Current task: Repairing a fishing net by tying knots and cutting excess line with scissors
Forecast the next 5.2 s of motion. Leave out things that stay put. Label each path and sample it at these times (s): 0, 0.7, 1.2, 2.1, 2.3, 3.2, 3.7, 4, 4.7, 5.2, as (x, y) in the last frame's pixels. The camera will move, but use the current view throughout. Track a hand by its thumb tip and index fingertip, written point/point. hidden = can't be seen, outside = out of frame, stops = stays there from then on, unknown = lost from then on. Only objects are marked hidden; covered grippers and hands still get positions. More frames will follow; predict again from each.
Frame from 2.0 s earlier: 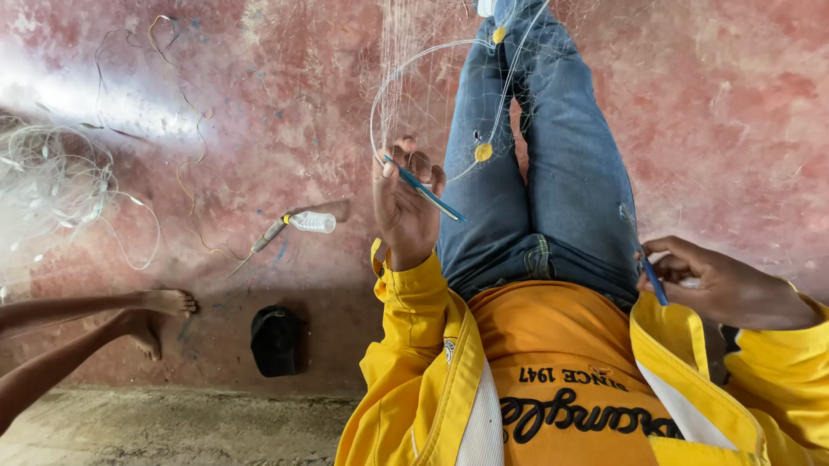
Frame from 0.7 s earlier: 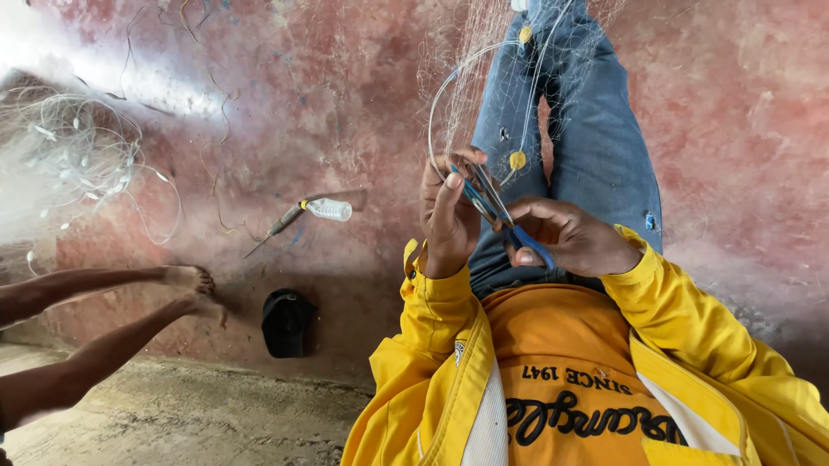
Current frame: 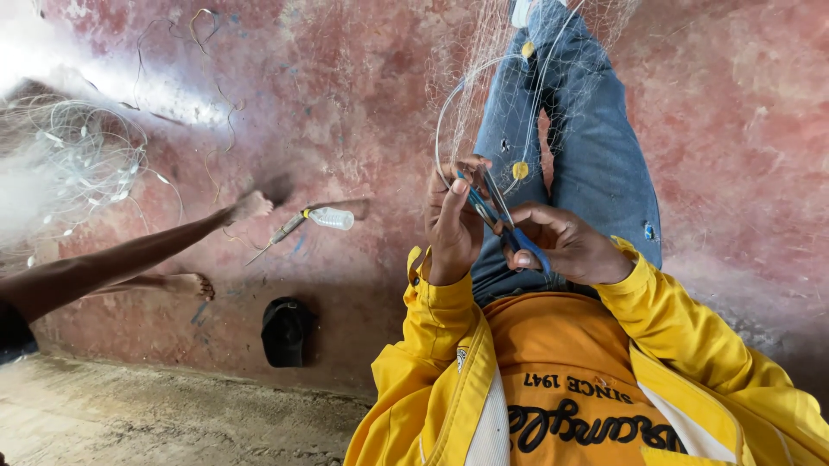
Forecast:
blue-handled scissors: (512, 233) (509, 230) (511, 230) (514, 231) (515, 231) (519, 227) (520, 221) (519, 215) (650, 229) (651, 236)
blue netting needle: (479, 202) (476, 201) (478, 202) (482, 199) (482, 199) (486, 198) (488, 190) (487, 177) (439, 112) (413, 99)
clear fishing net with yellow floats: (490, 97) (487, 98) (489, 97) (487, 97) (488, 99) (497, 96) (499, 87) (502, 75) (466, 16) outside
left hand: (456, 182)/(460, 180) (458, 178)/(463, 176) (459, 179)/(464, 176) (462, 180)/(463, 183) (466, 179)/(465, 184) (464, 180)/(466, 182) (468, 172)/(470, 177) (468, 159)/(471, 162) (412, 87)/(421, 82) (384, 75)/(392, 71)
right hand: (516, 257)/(498, 224) (513, 252)/(496, 221) (513, 251)/(498, 221) (518, 255)/(501, 220) (519, 254)/(501, 220) (523, 252)/(505, 217) (524, 245)/(505, 209) (521, 242)/(504, 209) (639, 253)/(647, 208) (656, 253)/(652, 222)

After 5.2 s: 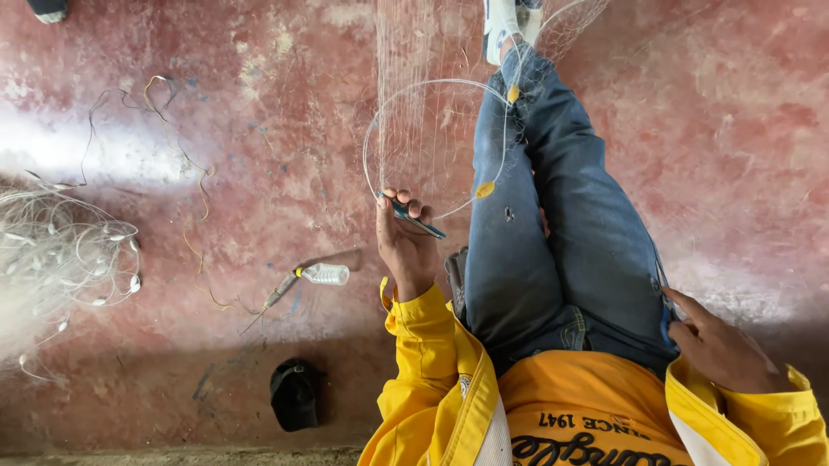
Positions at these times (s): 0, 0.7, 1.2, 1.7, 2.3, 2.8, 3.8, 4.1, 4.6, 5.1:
blue netting needle: (416, 219) (392, 213) (393, 215) (392, 228) (377, 244) (374, 260) (411, 290) (458, 285) (487, 273) (507, 265)
clear fishing net with yellow floats: (430, 116) (400, 108) (405, 104) (403, 113) (389, 130) (380, 141) (423, 176) (475, 178) (510, 171) (521, 178)
left hand: (382, 200)/(391, 195) (362, 193)/(370, 185) (362, 195)/(372, 188) (359, 207)/(367, 198) (343, 228)/(347, 218) (337, 244)/(339, 234) (375, 272)/(381, 265) (427, 262)/(437, 258) (457, 251)/(464, 248) (477, 242)/(488, 235)
right hand: (675, 325)/(663, 286) (663, 326)/(661, 301) (661, 310)/(661, 276) (657, 301)/(651, 267) (670, 343)/(663, 303) (665, 312)/(661, 286) (663, 312)/(657, 289) (657, 302)/(664, 293) (644, 311)/(648, 276) (634, 309)/(638, 288)

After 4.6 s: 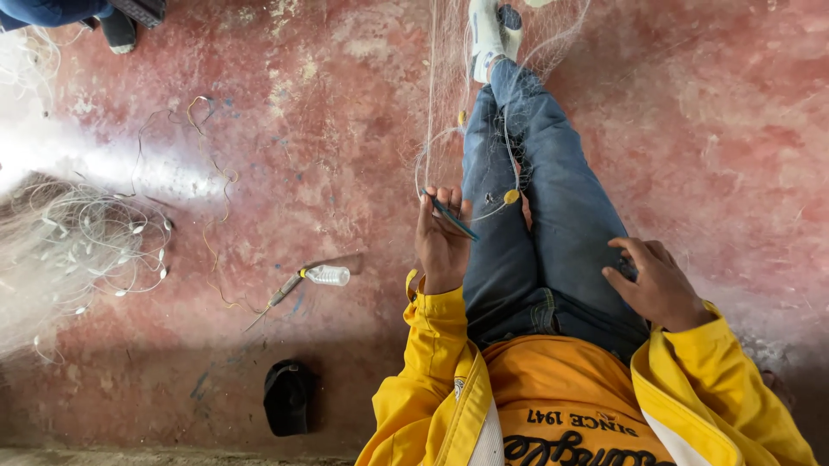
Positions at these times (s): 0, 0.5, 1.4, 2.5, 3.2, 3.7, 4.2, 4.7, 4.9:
blue netting needle: (451, 217) (473, 217) (637, 218) (662, 226) (789, 249) (743, 263) (768, 271) (808, 283) (814, 285)
clear fishing net with yellow floats: (469, 123) (484, 137) (525, 114) (550, 130) (593, 165) (552, 188) (555, 197) (563, 198) (562, 199)
left hand: (425, 196)/(431, 193) (447, 196)/(456, 189) (510, 161)/(520, 149) (528, 181)/(540, 174) (412, 187)/(421, 186) (380, 245)/(383, 246) (378, 255)/(381, 252) (373, 239)/(385, 235) (378, 243)/(383, 242)
right hand: (607, 273)/(611, 243) (582, 250)/(586, 231) (626, 209)/(601, 213) (647, 206)/(624, 201) (790, 226)/(781, 227) (737, 240)/(737, 244) (760, 247)/(762, 253) (808, 260)/(814, 264) (815, 264)/(820, 267)

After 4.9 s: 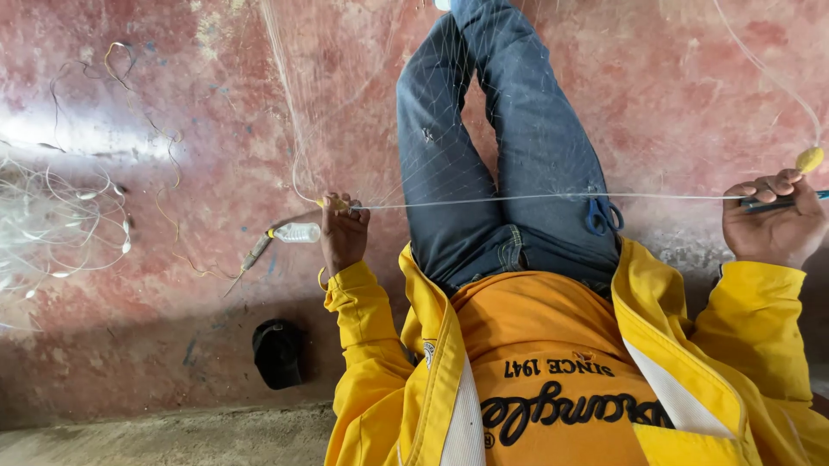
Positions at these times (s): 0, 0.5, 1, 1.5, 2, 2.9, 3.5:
blue netting needle: (786, 201) (768, 201) (761, 204) (761, 208) (764, 211) (737, 220) (739, 228)
clear fishing net with yellow floats: (525, 129) (518, 136) (534, 124) (528, 113) (514, 110) (524, 90) (509, 97)
left hand: (329, 198)/(335, 196) (335, 207)/(342, 219) (336, 222)/(342, 234) (335, 235)/(338, 224) (329, 235)/(324, 232) (330, 229)/(327, 226) (333, 250)/(327, 247)
right hand: (789, 177)/(795, 181) (763, 182)/(767, 183) (754, 183)/(759, 186) (756, 189)/(759, 189) (764, 190)/(767, 191) (731, 205)/(734, 207) (739, 214)/(736, 219)

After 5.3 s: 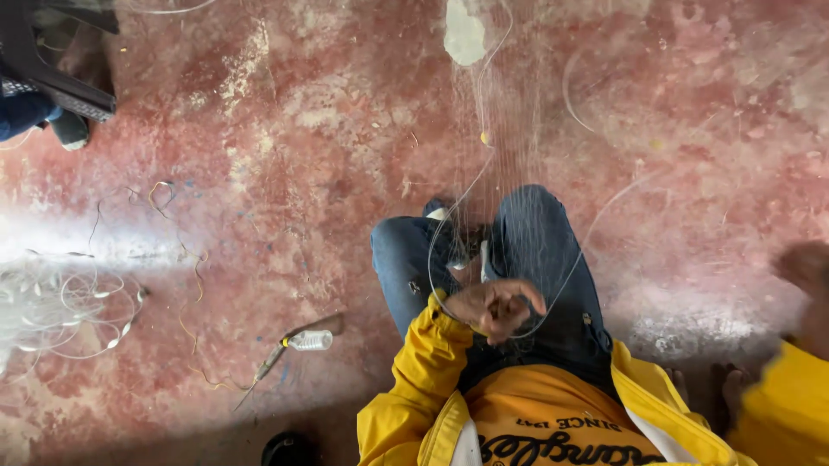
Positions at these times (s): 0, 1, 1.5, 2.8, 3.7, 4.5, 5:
blue netting needle: hidden (494, 265) (502, 254) (512, 271) outside (711, 24) outside
clear fishing net with yellow floats: (525, 181) (457, 102) (444, 109) (412, 58) outside (400, 14) (380, 6)
left hand: (489, 322)/(543, 308) (312, 122)/(372, 86) (373, 214)/(372, 206) (311, 34)/(306, 19) (261, 29)/(272, 11) (220, 30)/(226, 9) (226, 36)/(242, 22)
right hand: (778, 239)/(764, 231) (487, 260)/(465, 234) (497, 254)/(477, 229) (507, 274)/(485, 251) outside outside unknown

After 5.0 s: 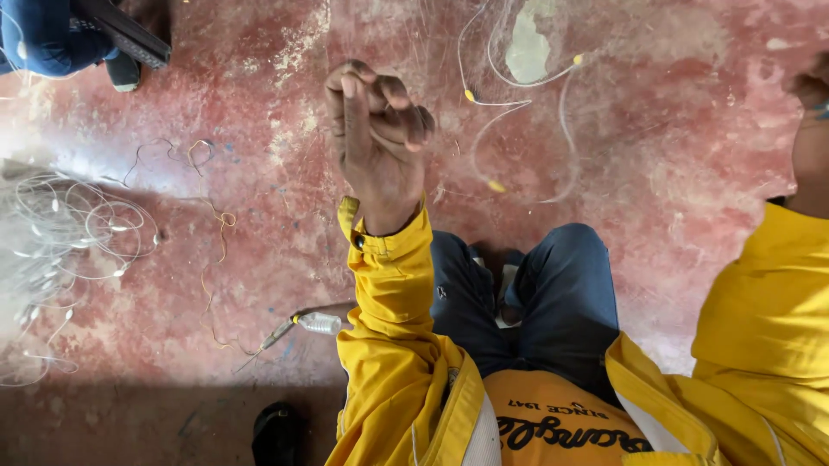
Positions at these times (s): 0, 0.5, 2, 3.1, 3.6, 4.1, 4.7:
blue netting needle: (699, 110) (573, 66) (683, 212) (626, 312) (618, 367) (618, 373) (617, 381)
clear fishing net with yellow floats: (499, 91) (495, 89) (556, 135) (501, 89) (487, 97) (484, 115) (399, 100)
left hand: (347, 89)/(369, 85) (405, 132)/(415, 128) (460, 99)/(465, 82) (440, 101)/(449, 93) (438, 113)/(428, 116) (441, 99)/(446, 88) (360, 103)/(351, 113)

